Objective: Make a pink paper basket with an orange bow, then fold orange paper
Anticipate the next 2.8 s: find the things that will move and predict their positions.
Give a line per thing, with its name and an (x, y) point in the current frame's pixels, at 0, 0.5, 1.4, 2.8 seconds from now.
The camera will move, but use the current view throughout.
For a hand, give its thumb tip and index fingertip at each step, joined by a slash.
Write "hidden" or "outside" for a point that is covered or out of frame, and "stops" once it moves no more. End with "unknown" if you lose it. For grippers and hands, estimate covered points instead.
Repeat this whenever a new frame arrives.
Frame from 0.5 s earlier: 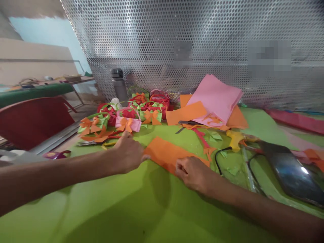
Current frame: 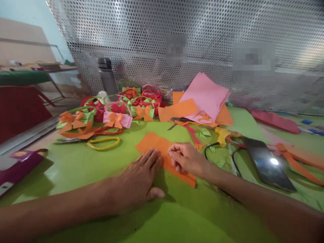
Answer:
orange paper sheet: (167, 157) (170, 156) (153, 151) (155, 158)
left hand: (167, 197)/(162, 160) (154, 176)/(151, 151) (156, 166)/(155, 168) (156, 199)/(156, 188)
right hand: (170, 153)/(169, 158) (184, 174)/(181, 170) (162, 171)/(164, 165) (170, 173)/(173, 182)

